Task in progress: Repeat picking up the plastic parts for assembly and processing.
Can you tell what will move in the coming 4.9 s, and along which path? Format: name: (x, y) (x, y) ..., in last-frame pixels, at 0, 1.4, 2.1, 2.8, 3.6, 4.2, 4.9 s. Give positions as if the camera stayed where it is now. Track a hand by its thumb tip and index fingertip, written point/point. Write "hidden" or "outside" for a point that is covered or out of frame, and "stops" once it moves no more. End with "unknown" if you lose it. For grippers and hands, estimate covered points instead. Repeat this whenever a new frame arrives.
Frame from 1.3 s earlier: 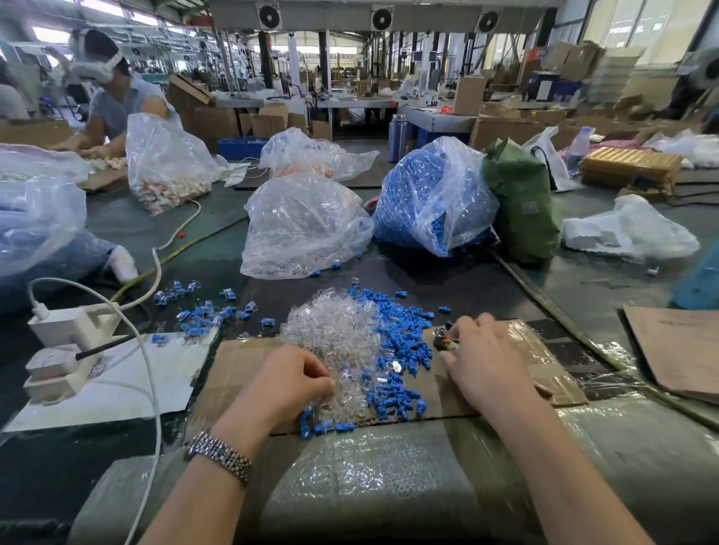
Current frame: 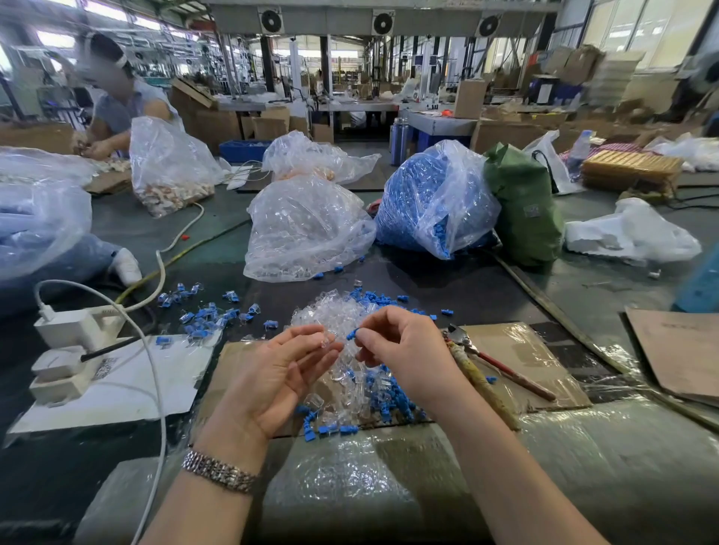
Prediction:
red-handled pliers: (481, 362) (481, 362) (444, 328) (365, 364) (455, 340) (455, 348) (510, 378)
small blue plastic part: (352, 334) (349, 337) (335, 324) (331, 329) hidden hidden hidden
small clear plastic part: (329, 337) (344, 344) (337, 332) (329, 336) hidden hidden hidden
left hand: (323, 341)/(327, 331) (341, 349)/(347, 332) (329, 342)/(334, 327) (328, 339)/(330, 326) (260, 330)/(253, 310) (321, 395)/(328, 394) (322, 349)/(323, 342)
right hand: (360, 332)/(361, 336) (366, 327)/(366, 321) (428, 341)/(437, 357) (343, 366)/(355, 388) (445, 350)/(471, 351) (442, 359)/(472, 338) (405, 357)/(402, 361)

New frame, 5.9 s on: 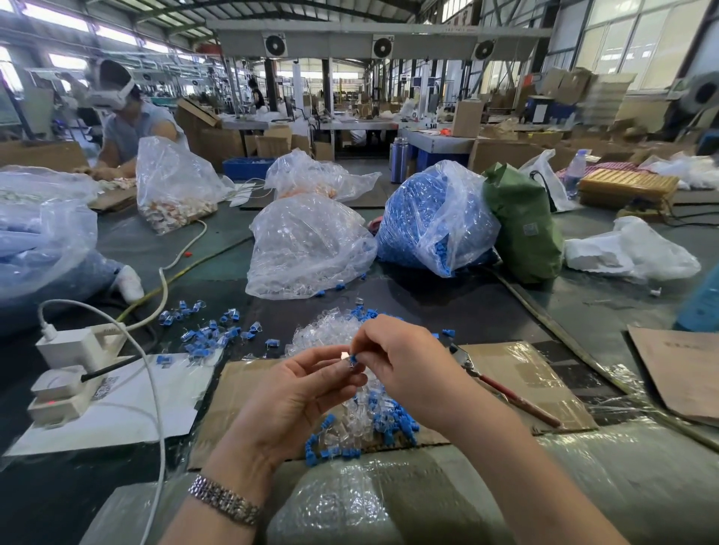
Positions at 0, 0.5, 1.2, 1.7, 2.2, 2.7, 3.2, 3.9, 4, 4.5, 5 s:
red-handled pliers: (488, 382) (488, 382) (459, 372) (378, 372) (369, 375) (368, 378) (457, 367) (486, 386) stops
small blue plastic part: (353, 360) (357, 365) (347, 354) (338, 336) (339, 347) (336, 349) hidden hidden hidden hidden hidden
left hand: (348, 373)/(355, 356) (353, 379)/(361, 367) (341, 367)/(349, 355) (337, 350)/(341, 337) (338, 358)/(342, 344) (335, 361)/(335, 349) (313, 390)/(315, 386) (359, 400)/(359, 389) (358, 400)/(356, 389) (340, 386)/(338, 368) (354, 391)/(346, 355)
right hand: (358, 350)/(352, 352) (359, 353)/(357, 356) (461, 388)/(479, 393) (364, 390)/(375, 406) (351, 387)/(365, 405) (346, 385)/(370, 412) (448, 376)/(474, 380) (424, 385)/(432, 377) (411, 418)/(415, 415) (416, 403)/(413, 397) (357, 364)/(357, 364)

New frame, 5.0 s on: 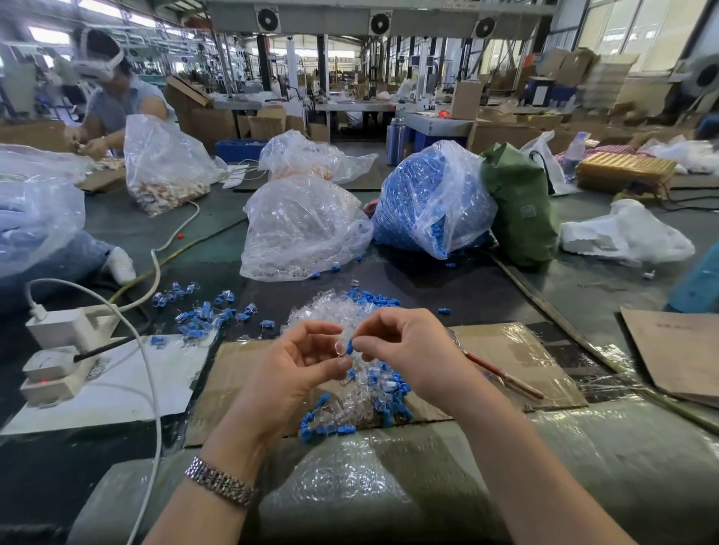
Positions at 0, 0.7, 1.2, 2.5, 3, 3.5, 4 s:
red-handled pliers: (481, 364) (481, 364) (448, 357) (363, 363) (430, 340) (446, 349) (477, 365)
small blue plastic part: (351, 346) (345, 349) (340, 347) (334, 334) hidden hidden hidden
left hand: (350, 369)/(341, 334) (337, 362)/(345, 347) (334, 363)/(339, 348) (334, 344)/(334, 330) (248, 322)/(237, 301) (351, 381)/(343, 376) (335, 365)/(326, 360)
right hand: (352, 342)/(353, 343) (350, 348)/(349, 349) (447, 375)/(473, 366) (343, 367)/(363, 395) (416, 354)/(438, 362) (433, 360)/(470, 354) (401, 406)/(416, 397)

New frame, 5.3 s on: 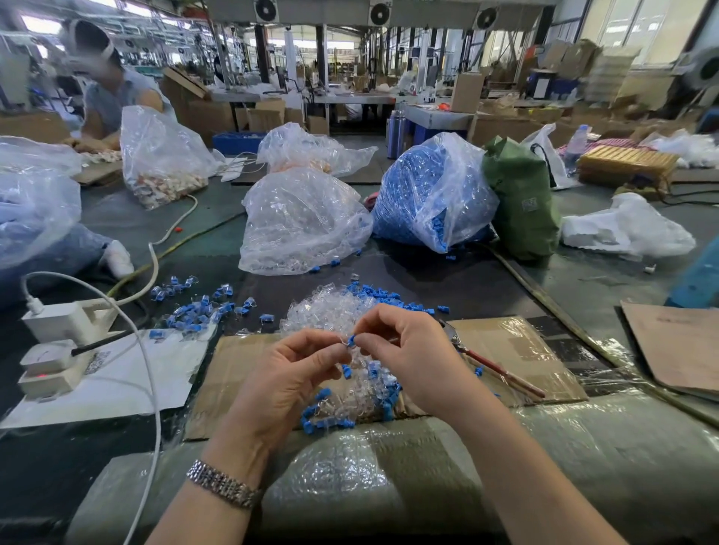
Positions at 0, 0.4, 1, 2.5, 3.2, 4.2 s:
red-handled pliers: (479, 358) (479, 358) (449, 345) (420, 344) (442, 347) (486, 376)
left hand: (347, 356)/(345, 341) (346, 358)/(354, 342) (337, 351)/(344, 338) (243, 311)/(235, 295) (346, 369)/(334, 369) (327, 349)/(331, 345)
right hand: (354, 337)/(353, 340) (356, 346)/(354, 347) (450, 359)/(467, 367) (407, 353)/(425, 360) (429, 354)/(461, 343) (412, 372)/(406, 373)

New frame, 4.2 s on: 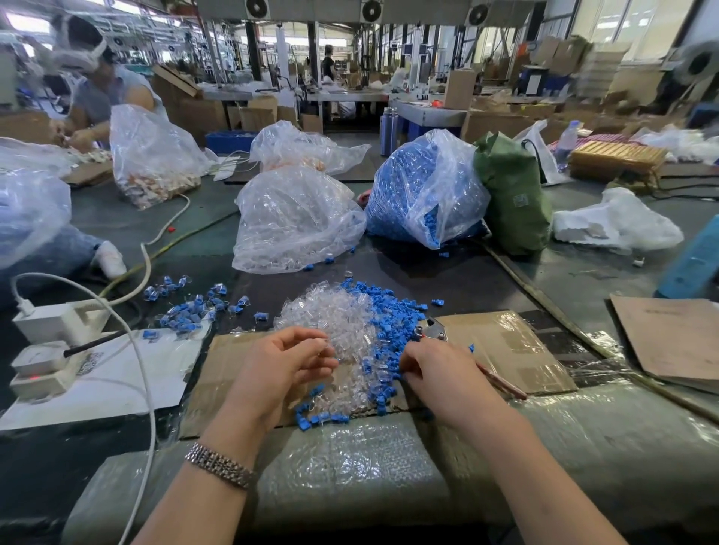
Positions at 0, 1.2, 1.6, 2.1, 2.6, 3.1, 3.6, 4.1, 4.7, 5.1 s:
red-handled pliers: (483, 371) (483, 371) (483, 371) (483, 371) (435, 344) (360, 348) (358, 352) (424, 331) (437, 337) (472, 358)
small blue plastic part: hidden (335, 332) (339, 332) (342, 334) (333, 325) (322, 315) (326, 324) hidden hidden hidden
small clear plastic part: hidden (327, 332) (333, 335) (343, 342) (335, 332) (324, 324) (326, 330) hidden hidden hidden
left hand: (321, 346)/(325, 341) (325, 334)/(331, 326) (330, 344)/(342, 331) (334, 349)/(342, 333) (327, 340)/(334, 326) (321, 330)/(326, 315) (324, 336)/(329, 319) (249, 311)/(234, 291) (349, 359)/(346, 354) (350, 362)/(357, 361)
right hand: (405, 366)/(399, 368) (345, 331)/(339, 329) (344, 330)/(342, 329) (358, 328)/(359, 318) (436, 362)/(454, 356) (354, 366)/(363, 386) (345, 361)/(358, 384) (411, 343)/(430, 355) (426, 352)/(451, 335) (390, 378)/(389, 372)

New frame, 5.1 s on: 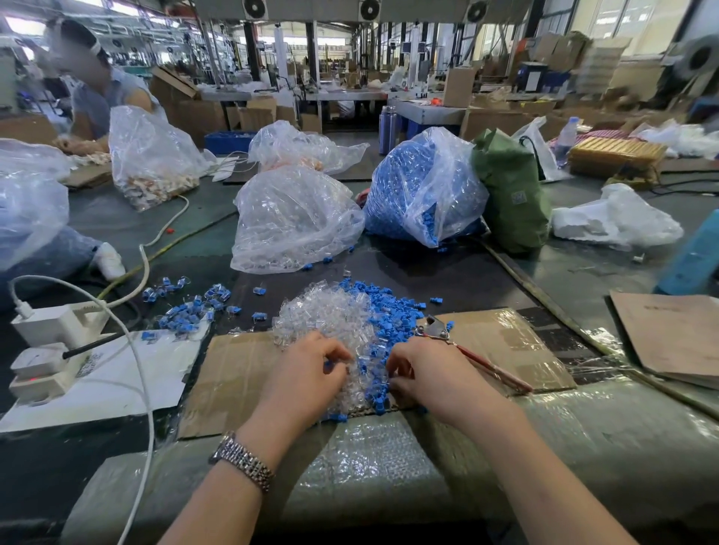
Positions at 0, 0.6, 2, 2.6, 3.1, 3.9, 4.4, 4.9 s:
red-handled pliers: (470, 355) (470, 355) (470, 355) (470, 355) (470, 355) (440, 338) (364, 343) (356, 346)
small blue plastic part: hidden hidden (349, 344) (344, 340) (344, 342) (326, 319) (323, 313) (329, 322)
small clear plastic part: hidden hidden (339, 337) (336, 337) (337, 341) (329, 328) (326, 322) (328, 329)
left hand: (348, 361)/(355, 360) (359, 367)/(365, 355) (344, 337)/(339, 344) (338, 350)/(349, 334) (338, 355)/(348, 342) (320, 335)/(328, 325) (322, 328)/(324, 314) (327, 331)/(332, 318)
right hand: (388, 377)/(387, 370) (385, 369)/(383, 359) (355, 338)/(351, 343) (349, 336)/(348, 338) (352, 340)/(347, 344) (458, 353)/(465, 357) (351, 352)/(367, 375) (337, 352)/(361, 383)

